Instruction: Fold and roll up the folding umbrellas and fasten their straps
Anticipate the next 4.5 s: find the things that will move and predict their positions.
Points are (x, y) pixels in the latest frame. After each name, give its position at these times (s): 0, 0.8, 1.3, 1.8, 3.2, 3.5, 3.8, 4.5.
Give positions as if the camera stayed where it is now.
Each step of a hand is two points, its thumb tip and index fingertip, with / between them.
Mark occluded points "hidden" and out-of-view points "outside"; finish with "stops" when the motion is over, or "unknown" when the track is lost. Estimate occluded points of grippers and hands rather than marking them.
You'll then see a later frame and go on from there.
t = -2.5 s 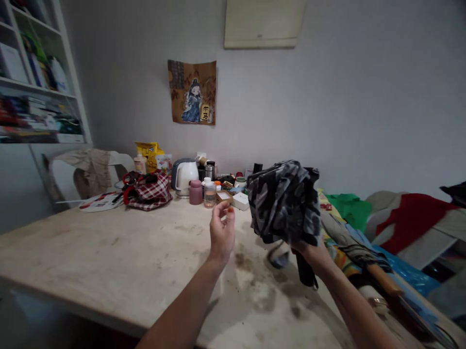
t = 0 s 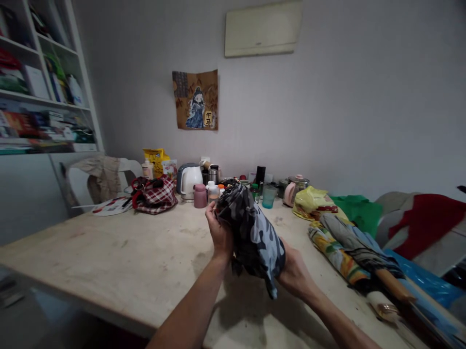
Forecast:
grey camouflage folding umbrella: (251, 233) (261, 230) (256, 230) (253, 240) (255, 254) (267, 262) (275, 260) (278, 243)

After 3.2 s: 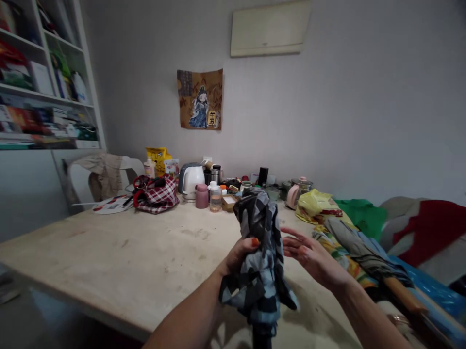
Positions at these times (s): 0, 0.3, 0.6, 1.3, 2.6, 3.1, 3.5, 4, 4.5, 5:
grey camouflage folding umbrella: (261, 260) (275, 269) (283, 267) (285, 248) (287, 249) (280, 233) (278, 234) (280, 245) (275, 248) (270, 249)
left hand: (257, 243)/(261, 243) (283, 263)/(290, 259) (293, 279)/(296, 264) (300, 273)/(296, 263) (289, 268)/(287, 274) (286, 265)/(280, 253) (287, 267)/(279, 260) (251, 240)/(274, 225) (273, 250)/(286, 251) (271, 241)/(274, 253)
right hand: (297, 246)/(278, 231) (279, 232)/(263, 221) (276, 216)/(281, 199) (282, 211)/(290, 205) (296, 209)/(288, 210) (273, 217)/(280, 214) (275, 215)/(280, 210) (277, 227)/(273, 223) (271, 238)/(266, 230) (273, 231)/(267, 223)

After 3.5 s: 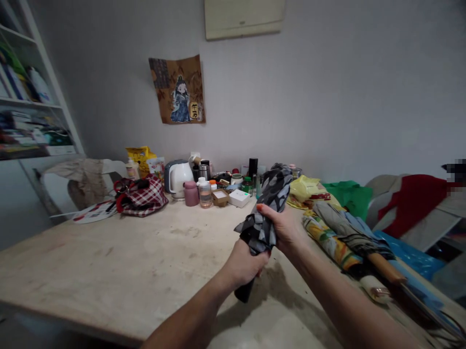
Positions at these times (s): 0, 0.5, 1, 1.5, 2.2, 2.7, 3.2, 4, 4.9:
grey camouflage folding umbrella: (264, 225) (264, 237) (259, 240) (254, 242) (234, 223) (235, 226) (259, 242) (264, 239) (230, 219)
left hand: (274, 257)/(267, 250) (230, 236)/(259, 216) (255, 244)/(272, 242) (255, 233)/(260, 244) (240, 223)/(239, 225) (232, 217)/(241, 230) (265, 239)/(265, 245) (269, 258)/(262, 242) (243, 235)/(239, 229)
right hand: (258, 206)/(265, 201) (259, 219)/(257, 215) (253, 232)/(250, 223) (255, 224)/(251, 215) (247, 227)/(252, 233) (286, 237)/(277, 232) (253, 224)/(253, 214) (251, 214)/(261, 211) (257, 226)/(252, 223)

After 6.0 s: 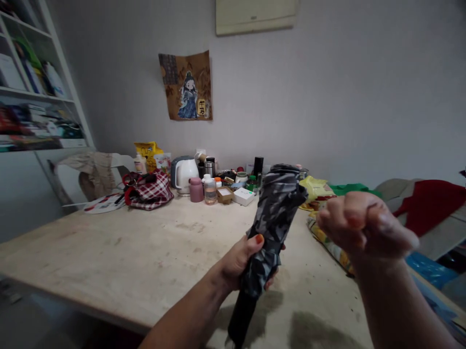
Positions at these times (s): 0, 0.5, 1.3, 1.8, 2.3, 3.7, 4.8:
grey camouflage folding umbrella: (267, 242) (250, 235) (243, 236) (237, 230) (238, 228) (249, 233) (330, 253)
left hand: (260, 235)/(281, 250) (237, 223)/(269, 244) (237, 222)/(256, 240) (239, 227)/(242, 243) (245, 233)/(250, 235) (257, 228)/(253, 229) (277, 252)/(273, 249)
right hand: (375, 215)/(356, 231) (266, 243)/(242, 239) (258, 229)/(261, 241) (254, 228)/(264, 241) (256, 222)/(259, 237) (252, 257)/(248, 229) unknown

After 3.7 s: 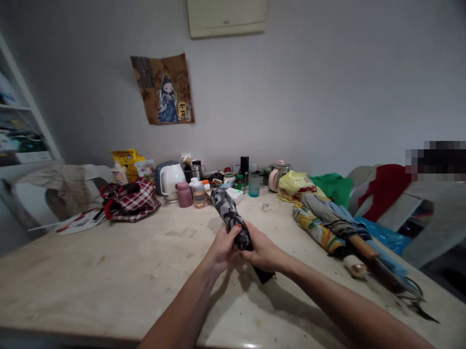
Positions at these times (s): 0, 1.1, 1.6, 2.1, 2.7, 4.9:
grey camouflage folding umbrella: (239, 231) (310, 239) (310, 239) (310, 239) (310, 239) hidden
light grey umbrella with black lining and wooden handle: (336, 221) (336, 221) (336, 221) (336, 221) (335, 206) (256, 179)
left hand: (246, 225)/(242, 226) (265, 245)/(262, 242) stops

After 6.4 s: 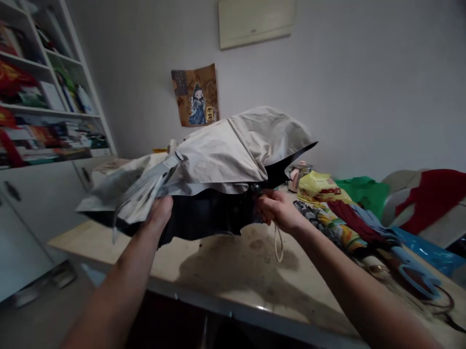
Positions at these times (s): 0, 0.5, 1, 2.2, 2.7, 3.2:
light grey umbrella with black lining and wooden handle: (215, 170) (280, 139) (213, 114) (265, 213) (272, 221) (233, 193)
right hand: (256, 202)/(258, 202) (274, 184)/(282, 196) (235, 188)/(239, 194) (277, 135)/(287, 140) (303, 147)/(307, 152) unknown

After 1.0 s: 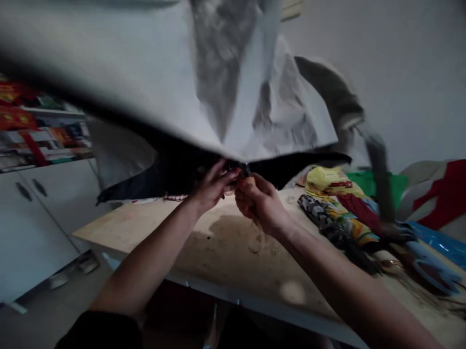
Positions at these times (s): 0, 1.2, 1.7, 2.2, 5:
light grey umbrella with black lining and wooden handle: (218, 107) (272, 207) (279, 215) (239, 188) (169, 218)
left hand: (237, 171)/(240, 172) (253, 194)/(240, 154) (198, 195)/(208, 187) (205, 221)/(216, 211) (183, 254)/(176, 246)
right hand: (241, 181)/(245, 187) (284, 126)/(295, 131) (312, 139)/(316, 143) unknown

